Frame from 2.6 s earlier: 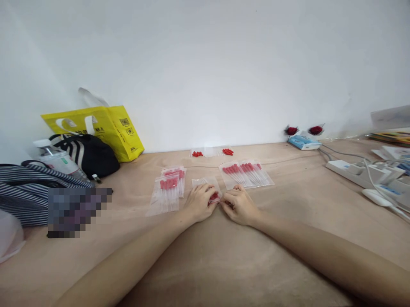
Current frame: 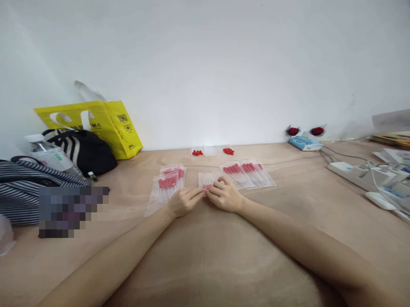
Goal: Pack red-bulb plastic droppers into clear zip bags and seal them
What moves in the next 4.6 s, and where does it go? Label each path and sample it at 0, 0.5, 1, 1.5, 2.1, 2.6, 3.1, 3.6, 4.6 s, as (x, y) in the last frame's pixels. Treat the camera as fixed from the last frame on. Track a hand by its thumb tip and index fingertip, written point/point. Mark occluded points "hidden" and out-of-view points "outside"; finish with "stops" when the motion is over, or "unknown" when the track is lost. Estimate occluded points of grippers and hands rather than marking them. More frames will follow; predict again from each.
clear zip bag of red-bulb droppers: (208, 182) (208, 184) (206, 183) (205, 178) (195, 175) stops
clear zip bag of red-bulb droppers: (234, 174) (234, 174) (234, 174) (233, 174) (230, 194) (231, 194) (227, 206) (225, 190) (225, 186)
left hand: (201, 197)/(206, 195) (199, 195)/(203, 196) (195, 192)/(195, 195) (212, 197)/(212, 184) (204, 191)/(217, 183) (207, 196)/(214, 196) (207, 202)/(216, 199) (212, 206)/(216, 202) (213, 196)/(216, 197)
right hand: (208, 194)/(209, 196) (219, 192)/(220, 195) (240, 185)/(239, 188) (225, 190)/(227, 178) (241, 204)/(240, 194) (242, 208)/(235, 196) (250, 208)/(238, 213) (242, 204)/(233, 195) (242, 194)/(241, 198)

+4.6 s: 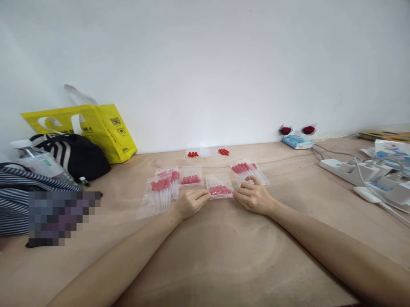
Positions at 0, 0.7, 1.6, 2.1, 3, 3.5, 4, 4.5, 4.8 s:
clear zip bag of red-bulb droppers: (220, 187) (219, 185) (218, 184) (220, 185) (197, 171) (194, 173) stops
clear zip bag of red-bulb droppers: (243, 172) (243, 172) (243, 172) (243, 172) (243, 172) (244, 173) (230, 208) (226, 197) (227, 193)
left hand: (208, 198)/(211, 198) (212, 197)/(215, 197) (223, 196)/(225, 197) (216, 195)/(219, 195) (197, 173)/(198, 168) (199, 186)/(197, 183) (206, 198)/(217, 192) (212, 212)/(218, 202) (216, 204)/(216, 199)
right hand: (237, 195)/(236, 198) (233, 194)/(232, 196) (231, 195)/(231, 197) (237, 193)/(236, 196) (239, 189)/(238, 188) (240, 188)/(239, 184) (239, 204)/(244, 204) (240, 194)/(241, 192) (239, 217)/(237, 203)

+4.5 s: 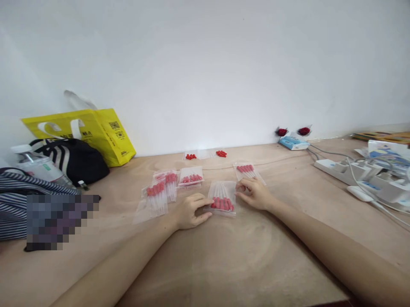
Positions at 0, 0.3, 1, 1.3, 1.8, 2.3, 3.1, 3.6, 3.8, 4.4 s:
clear zip bag of red-bulb droppers: (222, 198) (223, 195) (220, 185) (220, 184) (219, 184) (219, 185) (219, 186) (220, 186) stops
left hand: (210, 213)/(215, 204) (213, 205)/(214, 200) (209, 197)/(212, 195) (208, 195)/(210, 196) (218, 199)/(219, 195) (223, 198)/(225, 198) (217, 197)/(220, 198) (219, 198)/(220, 197) (219, 199)/(220, 198) (212, 197)/(205, 200)
right hand: (237, 195)/(238, 193) (236, 218)/(234, 204) (236, 191)/(233, 194) (235, 192)/(233, 194) (232, 193)/(232, 196) (230, 195)/(228, 197) (229, 195)/(227, 196) (227, 195)/(224, 196) (227, 196)/(224, 198) (231, 195)/(231, 198)

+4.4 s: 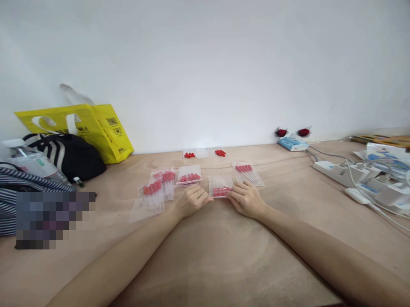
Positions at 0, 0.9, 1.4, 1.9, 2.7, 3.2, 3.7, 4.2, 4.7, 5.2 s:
clear zip bag of red-bulb droppers: (221, 187) (210, 173) stops
clear zip bag of red-bulb droppers: (247, 174) (247, 174) (247, 184) (215, 215) (211, 199) stops
left hand: (210, 197)/(202, 200) (199, 189)/(198, 175) (198, 188)/(200, 178) (207, 226)/(218, 205) (205, 217)/(209, 209) (200, 209)/(204, 208) (202, 208)/(204, 207) (215, 207)/(217, 205) (224, 211)/(213, 212) (207, 210)/(210, 207)
right hand: (229, 195)/(229, 198) (223, 177)/(227, 172) (251, 195)/(245, 183) (232, 204)/(221, 215) (230, 210)/(225, 205) (228, 202)/(226, 204) (227, 202)/(224, 203) (222, 207)/(219, 206) (222, 207)/(221, 211) (228, 205)/(225, 206)

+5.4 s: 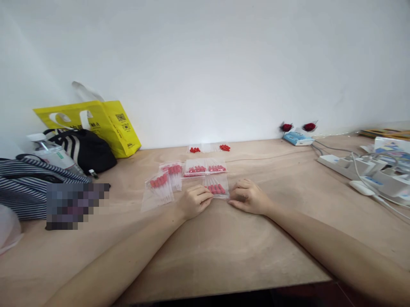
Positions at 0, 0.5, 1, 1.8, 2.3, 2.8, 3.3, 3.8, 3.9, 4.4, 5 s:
right hand: (231, 203)/(232, 200) (227, 198)/(231, 200) (234, 193)/(231, 195) (236, 192)/(234, 192) (236, 192)/(232, 190) (236, 192)/(232, 186) (238, 195)/(241, 195) (232, 193)/(229, 192) (232, 193)/(230, 193) (235, 190)/(234, 194) (231, 192)/(229, 195)

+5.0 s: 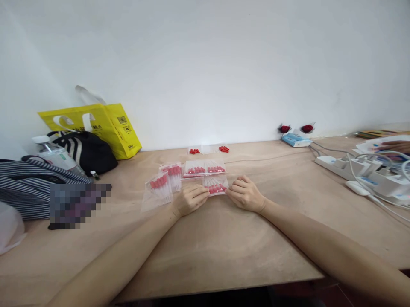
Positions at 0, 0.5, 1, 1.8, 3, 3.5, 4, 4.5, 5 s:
clear zip bag of red-bulb droppers: (216, 185) (215, 184) (215, 185) (247, 176) (232, 166) (236, 167) (240, 168) stops
clear zip bag of red-bulb droppers: (157, 193) (157, 193) (157, 193) (156, 191) (161, 191) (196, 176) (212, 191) (213, 188) (214, 187)
left hand: (207, 197)/(211, 196) (214, 196)/(218, 195) (215, 197)/(217, 197) (177, 187)/(173, 177) (155, 171)/(154, 174) (205, 174)/(210, 173) (209, 202)/(212, 197) (206, 199)/(208, 201) (205, 198)/(205, 201)
right hand: (229, 193)/(227, 195) (226, 194)/(224, 195) (227, 195)/(224, 197) (264, 177)/(265, 180) (247, 173)/(243, 166) (241, 169)/(239, 172) (236, 202)/(230, 188) (230, 199)/(226, 199) (232, 194)/(234, 199)

